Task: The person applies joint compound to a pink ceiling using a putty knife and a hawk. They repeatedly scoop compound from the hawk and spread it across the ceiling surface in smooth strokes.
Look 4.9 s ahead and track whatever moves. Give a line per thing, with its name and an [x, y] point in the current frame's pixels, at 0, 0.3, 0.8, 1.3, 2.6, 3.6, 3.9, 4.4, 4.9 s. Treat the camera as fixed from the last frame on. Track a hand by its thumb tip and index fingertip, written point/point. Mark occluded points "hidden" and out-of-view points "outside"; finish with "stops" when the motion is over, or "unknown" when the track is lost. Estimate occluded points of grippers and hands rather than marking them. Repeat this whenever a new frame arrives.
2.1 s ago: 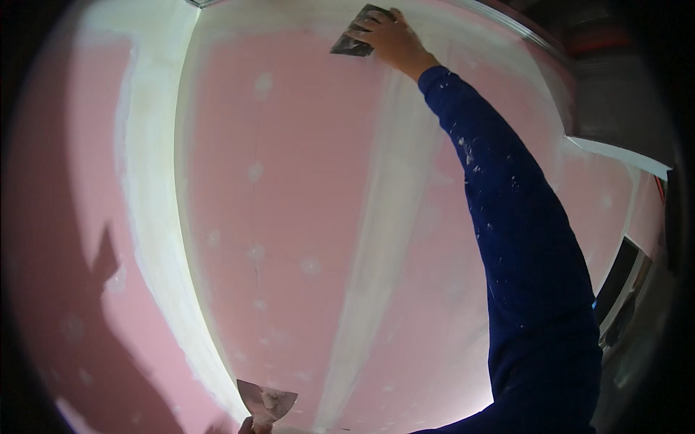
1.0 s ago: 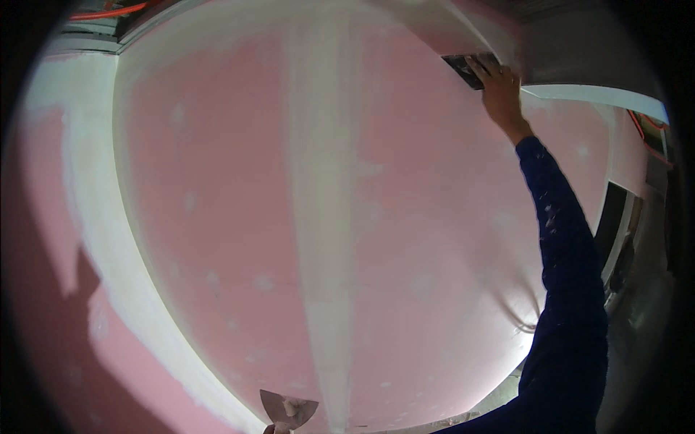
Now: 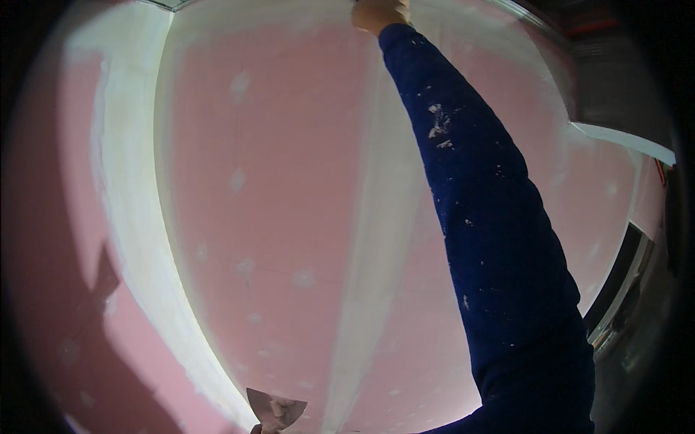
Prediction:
wide metal putty knife: [274, 412] [278, 414] [322, 411] [390, 394] [416, 414] [427, 401] [413, 384] [373, 402] [359, 407]
dark rectangular scraper blade: [358, 3] [333, 25] [395, 329] [442, 386] [490, 393] [480, 382] [489, 375] [530, 299] [560, 105]
left hand: [274, 430]/[273, 427] [270, 427]/[275, 427] outside/[312, 428] [382, 416]/[373, 406] [408, 427]/[391, 426] [412, 420]/[401, 400] [399, 400]/[384, 387] [365, 416]/[360, 414] [350, 428]/[346, 427]
right hand: [367, 16]/outside [309, 30]/[325, 18] [399, 326]/[387, 327] [443, 397]/[437, 383] [497, 395]/[490, 387] [481, 408]/[465, 410] [494, 388]/[475, 395] [540, 291]/[531, 276] [555, 93]/[557, 95]

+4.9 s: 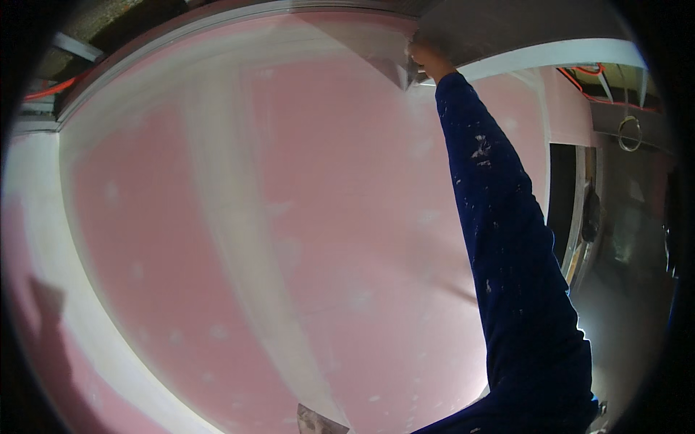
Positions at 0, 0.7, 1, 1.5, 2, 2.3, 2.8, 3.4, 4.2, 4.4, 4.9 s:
wide metal putty knife: [317, 423] [303, 430] [299, 433] [291, 432] [290, 433] outside [283, 432] [301, 432] outside outside outside
dark rectangular scraper blade: [414, 63] [391, 46] [395, 52] [409, 47] [340, 38] [420, 51] [362, 27] [416, 58] [420, 55] [408, 57] [366, 44]
right hand: [402, 54]/[407, 55] [366, 44]/[371, 29] [376, 43]/[378, 36] [391, 34]/[393, 25] [335, 30]/[339, 18] [383, 26]/[387, 17] [345, 25]/[350, 13] [396, 35]/[402, 27] [393, 32]/[400, 26] [382, 36]/[386, 21] [333, 30]/[337, 23]

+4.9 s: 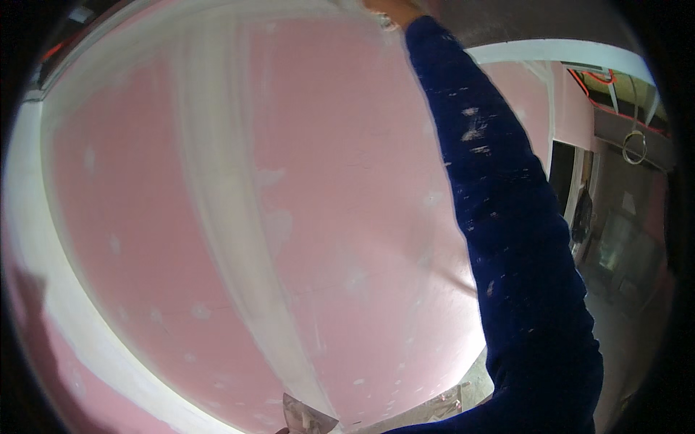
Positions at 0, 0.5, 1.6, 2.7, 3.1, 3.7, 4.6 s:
wide metal putty knife: [305, 419] [290, 421] [317, 365] [322, 337] [200, 239] [144, 168] [120, 171]
dark rectangular scraper blade: [388, 16] [416, 26] [354, 375] [398, 354] [474, 172] [460, 22] [447, 39]
left hand: outside outside [327, 393]/[322, 383] [313, 374]/[294, 349] [187, 280]/[179, 254] [136, 190]/[138, 173] [123, 195]/[126, 190]
right hand: outside [389, 2]/[395, 1] [368, 393]/[337, 383] [416, 360]/[388, 368] [484, 190]/[475, 175] [469, 20]/[458, 11] [444, 13]/[442, 7]

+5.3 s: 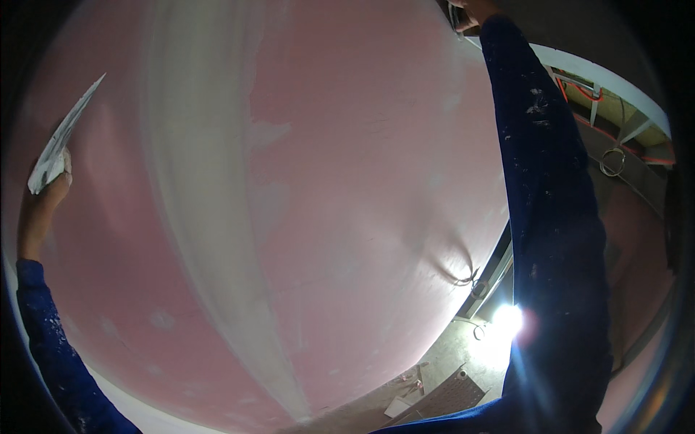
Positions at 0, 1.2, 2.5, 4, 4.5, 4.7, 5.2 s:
wide metal putty knife: [61, 139] [55, 135] [67, 135] [69, 134] [131, 252] [259, 360] [333, 368]
dark rectangular scraper blade: [458, 16] [466, 20] [472, 9] outside [397, 242] [393, 307] [383, 384]
left hand: [60, 173]/[60, 162] [62, 172]/[63, 161] [66, 172]/[66, 159] [68, 169]/[66, 163] [132, 283]/[117, 274] [254, 387]/[243, 376] [331, 397]/[325, 384]
right hand: [459, 15]/[457, 1] [466, 23]/[465, 3] outside outside [408, 252]/[393, 248] [391, 322]/[380, 307] [381, 395]/[375, 379]

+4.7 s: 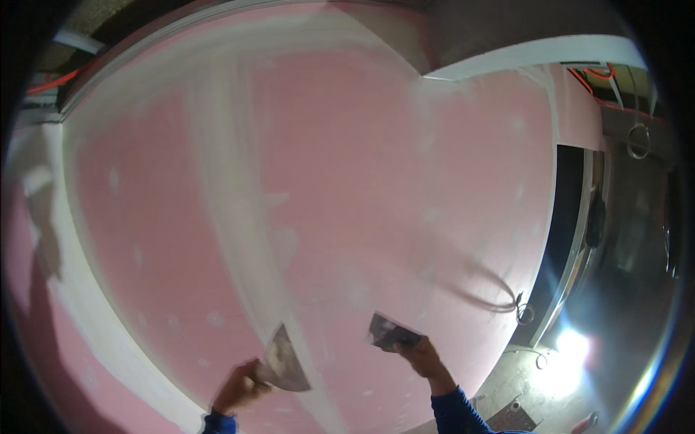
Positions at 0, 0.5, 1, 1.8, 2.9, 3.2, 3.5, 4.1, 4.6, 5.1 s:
wide metal putty knife: [280, 365] [350, 385] [373, 389] [387, 394] [457, 359] [468, 352] [471, 346] [427, 345] [399, 376] [387, 390]
dark rectangular scraper blade: [394, 333] [379, 399] [396, 405] [525, 379] [504, 358] [512, 324] [511, 316] [487, 315] [482, 149] [439, 96]
left hand: [272, 383]/[266, 375] [344, 410]/[341, 398] [369, 413]/[363, 401] [382, 410]/[381, 399] [449, 379]/[442, 368] [451, 367]/[447, 351] [452, 365]/[450, 342] [412, 364]/[407, 347] [394, 394]/[390, 385] [390, 408]/[378, 397]
right hand: [391, 345]/[384, 333] [379, 410]/[369, 392] [405, 417]/[391, 400] [528, 383]/[521, 379] [503, 361]/[497, 356] [526, 333]/[508, 334] [522, 327]/[506, 333] [501, 321]/[489, 311] [493, 161]/[482, 145] [440, 105]/[425, 86]

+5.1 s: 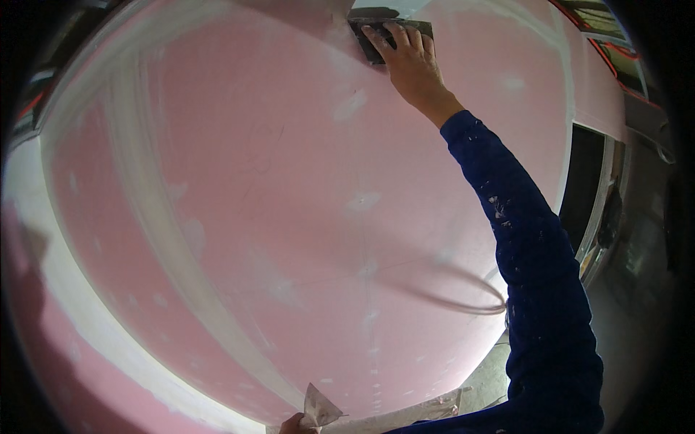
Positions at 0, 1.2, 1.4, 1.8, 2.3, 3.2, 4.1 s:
wide metal putty knife: [318, 409] [321, 416] [321, 413] [322, 415] [323, 412] [325, 413] [333, 419]
dark rectangular scraper blade: [391, 41] [388, 49] [388, 44] [381, 37] [377, 35] [410, 38] [394, 36]
left hand: [316, 429]/[309, 415] outside/[307, 421] outside/[308, 419] outside/[310, 422] [322, 433]/[312, 418] outside/[311, 419] outside/[320, 424]
right hand: [395, 55]/[365, 28] [404, 58]/[368, 34] [388, 57]/[358, 31] [387, 51]/[353, 26] [375, 46]/[357, 23] [412, 48]/[381, 22] [393, 47]/[372, 20]

